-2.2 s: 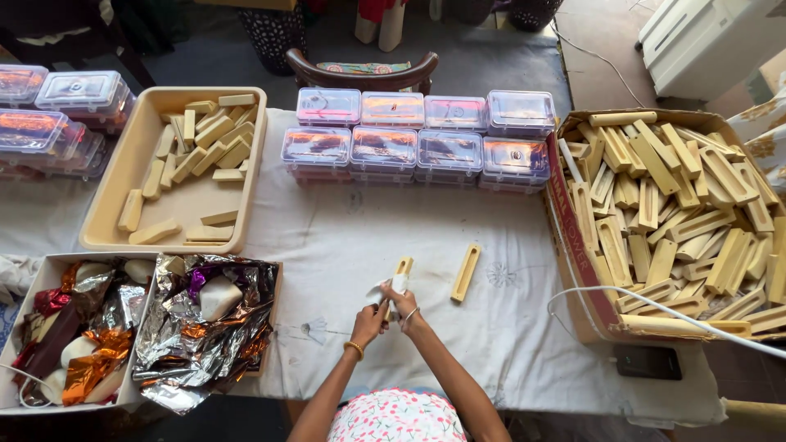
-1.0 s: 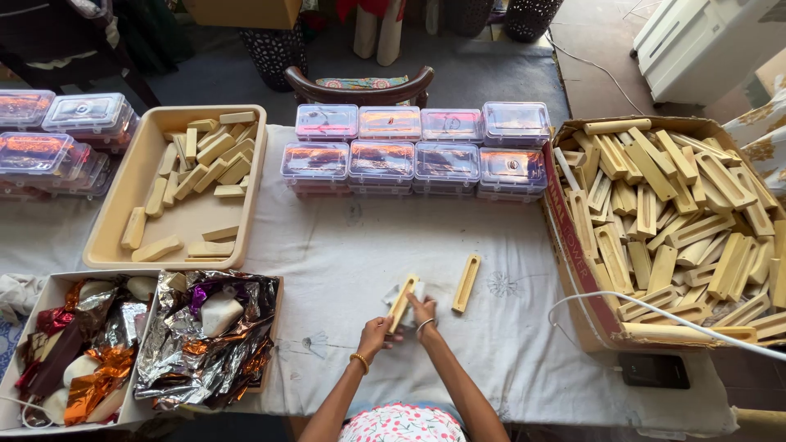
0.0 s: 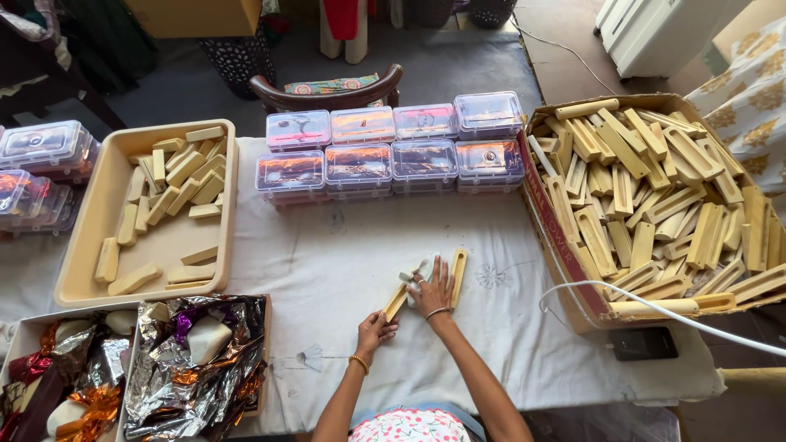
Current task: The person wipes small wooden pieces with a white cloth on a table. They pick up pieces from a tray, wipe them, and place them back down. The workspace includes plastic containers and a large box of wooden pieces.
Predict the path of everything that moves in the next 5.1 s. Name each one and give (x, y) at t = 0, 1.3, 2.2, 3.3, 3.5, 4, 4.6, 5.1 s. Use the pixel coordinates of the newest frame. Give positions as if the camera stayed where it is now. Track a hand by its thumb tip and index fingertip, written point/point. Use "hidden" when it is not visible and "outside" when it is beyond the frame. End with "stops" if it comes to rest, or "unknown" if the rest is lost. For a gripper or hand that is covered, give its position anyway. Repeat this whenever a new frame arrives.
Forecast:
white wiping cloth: (414, 279) (390, 311) (421, 276) (389, 307) (386, 313) (411, 291) (416, 293) (395, 314)
right hand: (407, 289)/(415, 275) (396, 313)/(393, 296) (401, 296)/(412, 266) (399, 319)/(390, 305) (389, 322)/(386, 304) (420, 295)/(414, 288) (423, 296)/(418, 291) (400, 314)/(395, 311)

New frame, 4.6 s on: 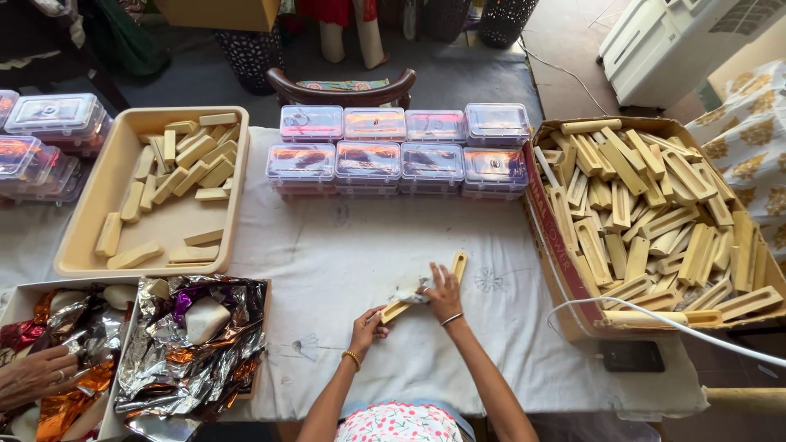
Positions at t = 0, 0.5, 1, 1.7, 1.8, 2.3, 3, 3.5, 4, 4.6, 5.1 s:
white wiping cloth: (414, 292) (392, 311) (418, 282) (401, 295) (399, 297) (372, 308) (363, 308) (397, 303) (410, 302) (368, 310) (404, 295)
left hand: (380, 311)/(387, 304) (378, 312)/(387, 306) (374, 310)/(377, 306) (373, 317)/(367, 306) (372, 318)/(366, 306) (367, 317)/(361, 305) (363, 319)/(358, 305) (372, 318)/(366, 306) (377, 321)/(372, 309) (369, 323)/(367, 307) (377, 321)/(376, 310)
right hand: (421, 296)/(416, 291) (397, 312)/(393, 309) (422, 291)/(424, 279) (410, 298)/(404, 291) (410, 299)/(403, 290) (383, 304)/(376, 302) (369, 312)/(360, 306) (405, 303)/(398, 300) (417, 307)/(411, 300) (375, 324)/(366, 309) (417, 303)/(407, 293)

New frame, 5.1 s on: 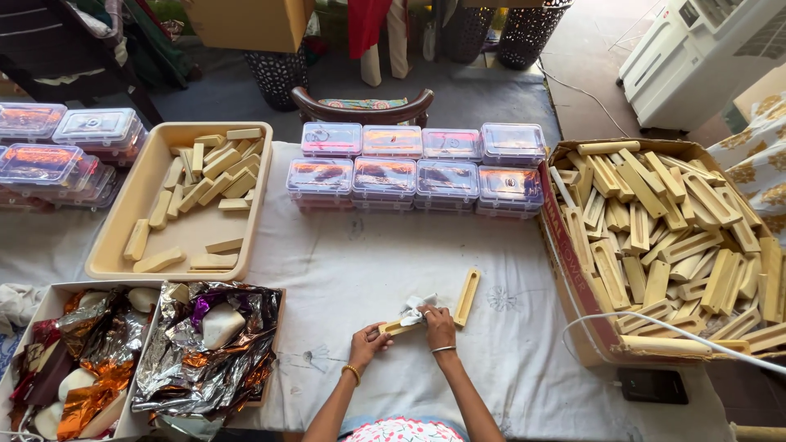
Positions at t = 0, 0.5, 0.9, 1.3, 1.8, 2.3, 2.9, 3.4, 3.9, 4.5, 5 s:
white wiping cloth: (416, 308) (376, 328) (413, 311) (378, 326) (423, 305) (394, 318) (386, 321) (403, 316) (417, 307) (379, 332) (398, 317)
left hand: (389, 334)/(388, 323) (383, 341)/(377, 329) (384, 336)/(377, 331) (384, 338)/(374, 334) (390, 336)/(382, 329) (381, 335)/(379, 325) stops
right hand: (429, 318)/(419, 306) (387, 338)/(378, 325) (421, 324)/(415, 310) (388, 338)/(377, 323) (430, 316)/(422, 302) (401, 328)/(392, 313) (392, 334)/(384, 317) (406, 329)/(402, 313) (413, 320)/(412, 303) (382, 346)/(378, 325) (399, 330)/(402, 309)

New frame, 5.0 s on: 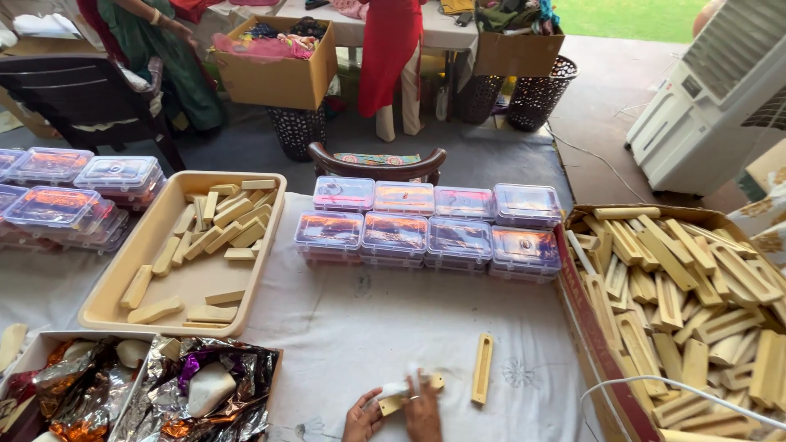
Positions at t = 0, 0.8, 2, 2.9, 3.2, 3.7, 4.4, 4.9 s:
white wiping cloth: (405, 383) (365, 399) (390, 389) (419, 377) (427, 372) (428, 375) (429, 378) (422, 378)
left hand: (379, 401)/(382, 387) (366, 387)/(374, 377) (379, 392)/(382, 385) (388, 409)/(387, 391) (391, 407)/(391, 397) (386, 402)/(390, 393) (383, 399)/(389, 395) (391, 411)/(390, 390)
right hand: (405, 398)/(410, 374) (360, 426)/(364, 393) (392, 400)/(388, 375) (414, 388)/(410, 365) (421, 385)/(424, 362) (421, 391)/(420, 366) (414, 400)/(411, 373) (422, 397)/(417, 369)

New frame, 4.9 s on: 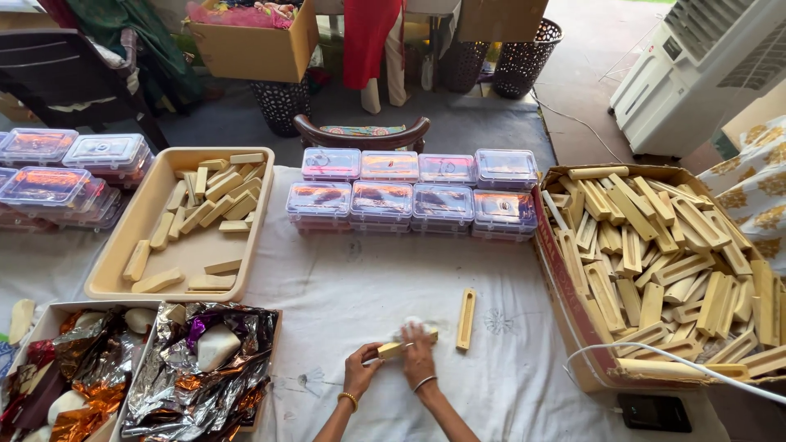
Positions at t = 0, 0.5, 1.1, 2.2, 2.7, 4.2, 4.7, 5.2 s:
grooved wooden piece: (405, 344) (403, 345) (406, 343) (404, 346) (407, 345) (389, 348) (392, 339) (395, 336)
white wiping cloth: (411, 330) (424, 330) (390, 340) (420, 329) (381, 347) (406, 324) (399, 318) (379, 323)
left hand: (384, 360)/(382, 342) (379, 358)/(374, 349) (378, 357)/(371, 350) (373, 350)/(383, 349) (373, 351)/(380, 352) (366, 339)/(377, 347) (371, 330)/(385, 336) (362, 331)/(370, 343)
right hand: (412, 347)/(407, 322) (427, 344)/(417, 324) (393, 354)/(380, 334) (422, 342)/(420, 322) (384, 370)/(374, 345) (393, 344)/(405, 320) (383, 344)/(396, 320) (372, 348)/(374, 326)

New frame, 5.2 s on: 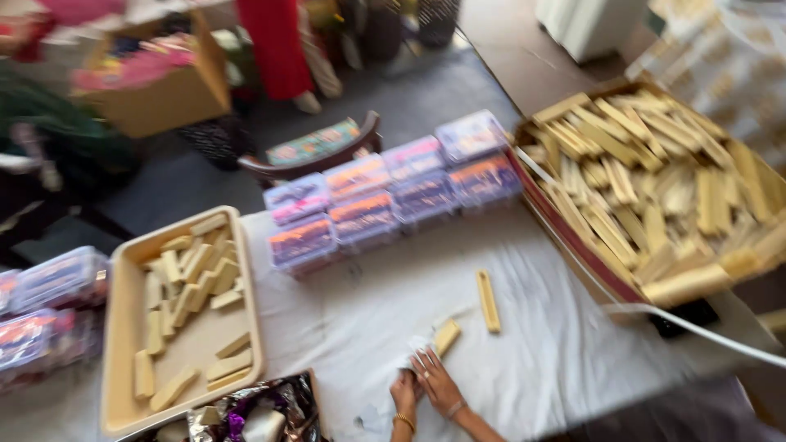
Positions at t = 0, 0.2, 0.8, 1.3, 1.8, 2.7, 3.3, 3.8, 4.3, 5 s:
grooved wooden piece: (436, 349) (433, 358) (450, 363) (439, 353) (437, 338) (439, 334) (445, 337) (446, 347) (443, 340) (453, 346)
white wiping cloth: (420, 349) (447, 327) (450, 334) (437, 305) (446, 314) (443, 331) (446, 348) (448, 327) (446, 341) (467, 317)
left hand: (404, 358)/(416, 365) (409, 367)/(416, 365) (451, 365)/(455, 364) (438, 358)/(441, 358) (445, 358)/(423, 335) (449, 361)/(420, 341) (468, 368)/(432, 337) (467, 372)/(440, 341) (460, 365)/(438, 342) (461, 368)/(449, 349)
right hand: (423, 376)/(417, 353) (453, 341)/(441, 324) (452, 349)/(444, 337) (436, 315)/(439, 312) (441, 316)/(444, 316) (434, 339)/(433, 338) (440, 348)/(438, 349) (443, 330)/(448, 326) (436, 339)/(445, 332) (459, 315)/(467, 313)

